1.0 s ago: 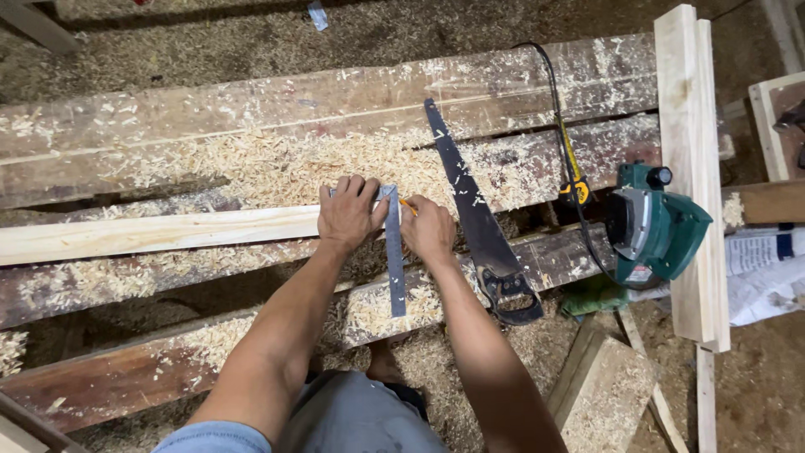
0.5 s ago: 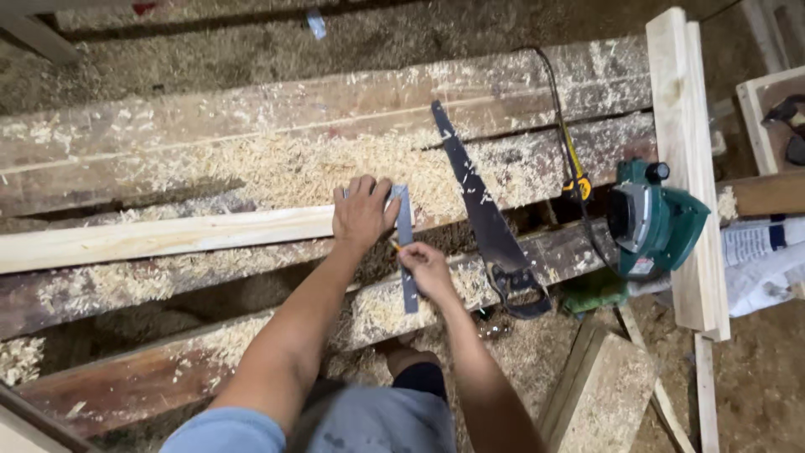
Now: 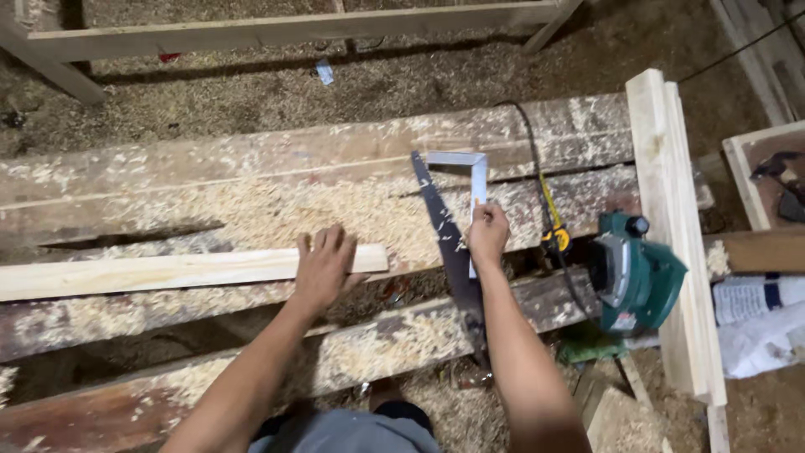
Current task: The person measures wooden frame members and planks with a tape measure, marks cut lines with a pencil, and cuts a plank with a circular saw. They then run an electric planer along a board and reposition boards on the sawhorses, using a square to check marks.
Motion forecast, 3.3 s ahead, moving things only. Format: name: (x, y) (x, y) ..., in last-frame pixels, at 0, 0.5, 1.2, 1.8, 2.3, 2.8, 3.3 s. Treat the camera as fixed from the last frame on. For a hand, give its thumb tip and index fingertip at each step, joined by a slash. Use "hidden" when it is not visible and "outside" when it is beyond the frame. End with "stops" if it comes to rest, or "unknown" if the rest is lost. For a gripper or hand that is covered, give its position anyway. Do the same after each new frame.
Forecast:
long pale wooden plank: (189, 269) (197, 222) (144, 201) (144, 185) (164, 203) (231, 190) (168, 201)
hand saw with black handle: (455, 258) (455, 258) (455, 258) (455, 258) (455, 258) (455, 258) (423, 213)
left hand: (365, 277)/(355, 239) (357, 214)/(340, 183) (346, 182)/(332, 152) (323, 148)/(314, 125) (356, 175)/(339, 150) (436, 245)/(427, 222) (360, 174)/(347, 142)
right hand: (476, 202)/(473, 207) (449, 207)/(461, 194) (327, 241)/(337, 249) (238, 259)/(249, 219) (402, 271)/(402, 259) (476, 370)/(490, 356) (457, 289)/(461, 299)

